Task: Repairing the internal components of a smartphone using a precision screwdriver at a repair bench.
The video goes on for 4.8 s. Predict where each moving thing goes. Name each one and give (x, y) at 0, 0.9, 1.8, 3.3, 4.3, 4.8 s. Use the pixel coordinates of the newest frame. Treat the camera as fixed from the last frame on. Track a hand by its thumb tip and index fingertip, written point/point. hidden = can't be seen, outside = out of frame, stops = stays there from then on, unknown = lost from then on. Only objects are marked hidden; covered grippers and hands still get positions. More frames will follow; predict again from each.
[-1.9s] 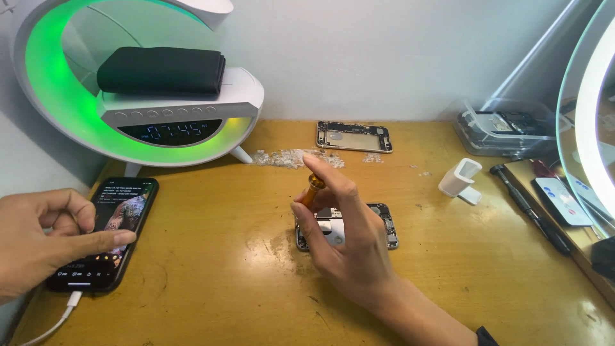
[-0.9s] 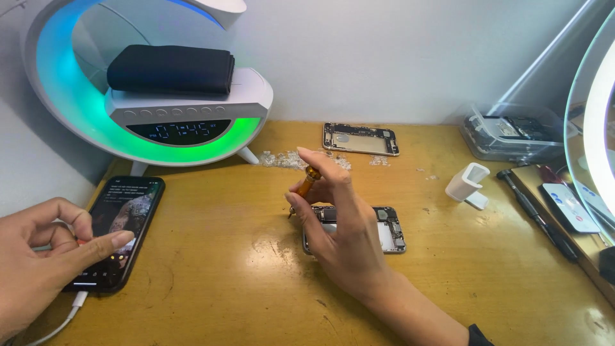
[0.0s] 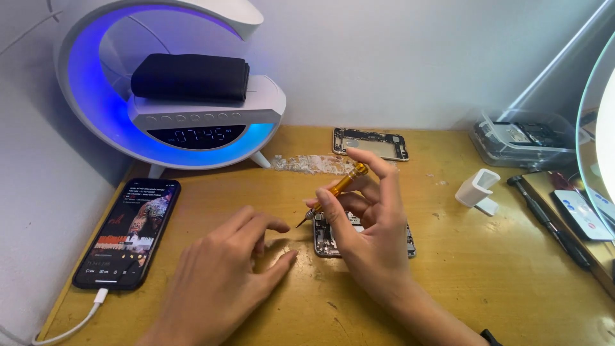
left hand: (293, 257)/(286, 236) (300, 238)/(297, 234) (308, 244)/(299, 235) (315, 256)/(315, 246) (317, 258)/(320, 246) (314, 259)/(317, 252)
right hand: (321, 196)/(346, 157) (324, 194)/(347, 156) (326, 195)/(353, 157) (325, 199)/(333, 152) (310, 201)/(315, 162) (316, 197)/(317, 154)

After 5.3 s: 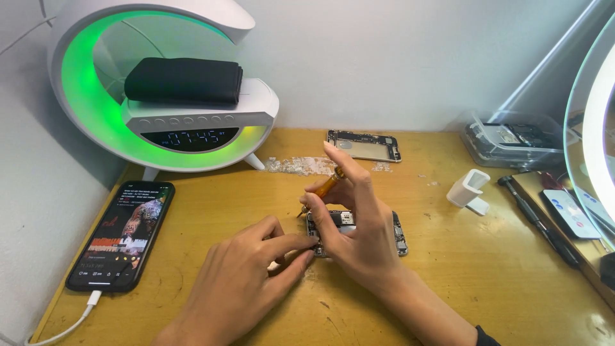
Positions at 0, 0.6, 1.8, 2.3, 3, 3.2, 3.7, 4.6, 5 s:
left hand: (308, 258)/(314, 248) (306, 251)/(305, 244) (284, 237)/(282, 235) (290, 240)/(285, 221) (304, 252)/(304, 240) (305, 254)/(306, 242) (304, 255)/(306, 242) (152, 269)/(123, 254) (143, 267)/(116, 243)
right hand: (308, 199)/(329, 147) (303, 204)/(320, 178) (306, 205)/(328, 174) (309, 202)/(330, 168) (317, 195)/(328, 154) (316, 195)/(327, 155) (310, 198)/(324, 149) (312, 199)/(317, 156) (314, 197)/(324, 149)

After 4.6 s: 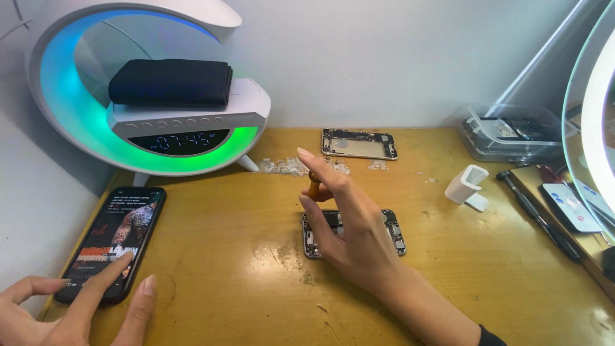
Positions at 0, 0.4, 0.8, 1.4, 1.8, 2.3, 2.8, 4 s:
left hand: (144, 278)/(114, 264) (135, 276)/(106, 253) (160, 284)/(140, 251) (310, 241)/(294, 204) (323, 240)/(298, 191) (321, 237)/(288, 192) (318, 237)/(286, 194) (296, 221)/(294, 210)
right hand: (306, 202)/(308, 158) (307, 200)/(315, 151) (308, 197)/(316, 149) (315, 195)/(310, 150) (307, 185)/(309, 138) (299, 190)/(298, 148) (300, 194)/(311, 152) (300, 201)/(321, 160)

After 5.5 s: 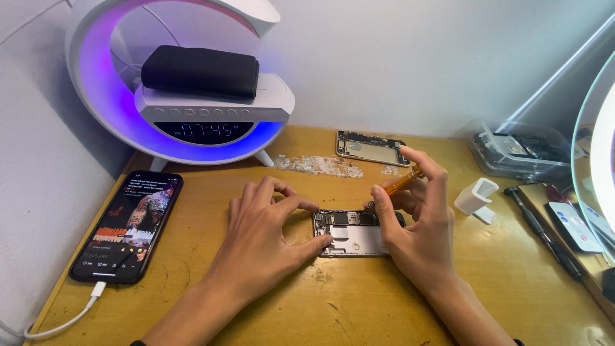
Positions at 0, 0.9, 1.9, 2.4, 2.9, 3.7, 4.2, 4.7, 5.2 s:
gold precision screwdriver: (396, 185) (383, 186) (386, 187) (374, 189) (380, 186) (349, 181) (351, 183) (356, 190) (358, 191)
left hand: (329, 242)/(315, 213) (331, 240)/(316, 213) (330, 240)/(315, 211) (329, 240)/(316, 214) (329, 239)/(316, 212) (328, 238)/(312, 205) (327, 239)/(312, 208) (319, 220)/(315, 214) (315, 222)/(315, 214)
right hand: (375, 192)/(402, 153) (357, 192)/(379, 157) (362, 186)/(382, 156) (379, 179)/(377, 144) (366, 179)/(378, 147) (338, 183)/(357, 145) (338, 188)/(360, 150) (339, 195)/(364, 158) (340, 197)/(365, 160)

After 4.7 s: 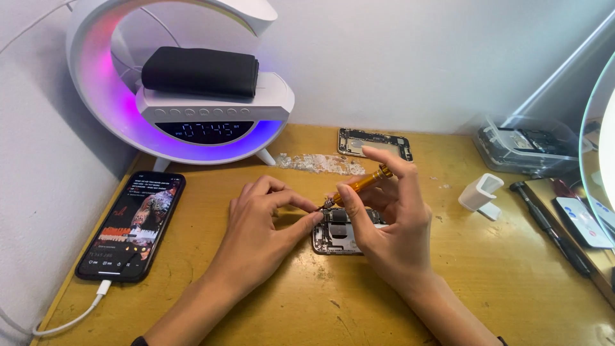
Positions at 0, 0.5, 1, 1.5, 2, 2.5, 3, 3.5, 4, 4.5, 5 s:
gold precision screwdriver: (357, 186) (358, 187) (354, 189) (354, 190) (412, 181) (406, 184) (394, 182) stops
right hand: (340, 192)/(364, 154) (341, 194)/(365, 156) (336, 197)/(358, 159) (337, 197)/(360, 159) (395, 183)/(425, 143) (392, 187)/(416, 146) (379, 186)/(397, 146) (391, 183)/(393, 142) (377, 185)/(401, 145) (392, 182)/(401, 140) (392, 189)/(400, 138)

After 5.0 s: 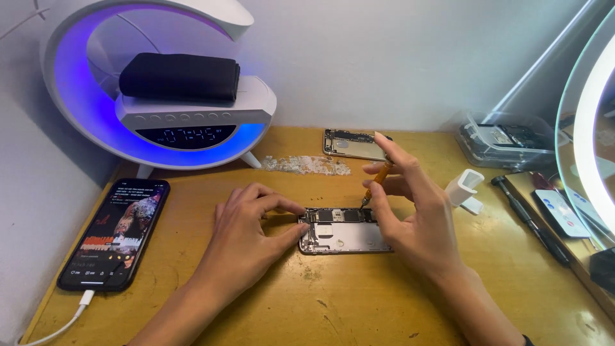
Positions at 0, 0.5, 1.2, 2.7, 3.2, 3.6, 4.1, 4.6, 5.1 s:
gold precision screwdriver: (378, 181) (376, 175) (343, 183) (349, 188) (347, 189) (353, 188) (406, 186) (402, 187) (400, 188)
right hand: (375, 188)/(380, 138) (357, 182)/(387, 142) (329, 193)/(345, 165) (332, 194)/(359, 158) (328, 197)/(355, 160) (335, 194)/(363, 154) (388, 190)/(416, 154) (384, 194)/(410, 154) (381, 195)/(406, 152)

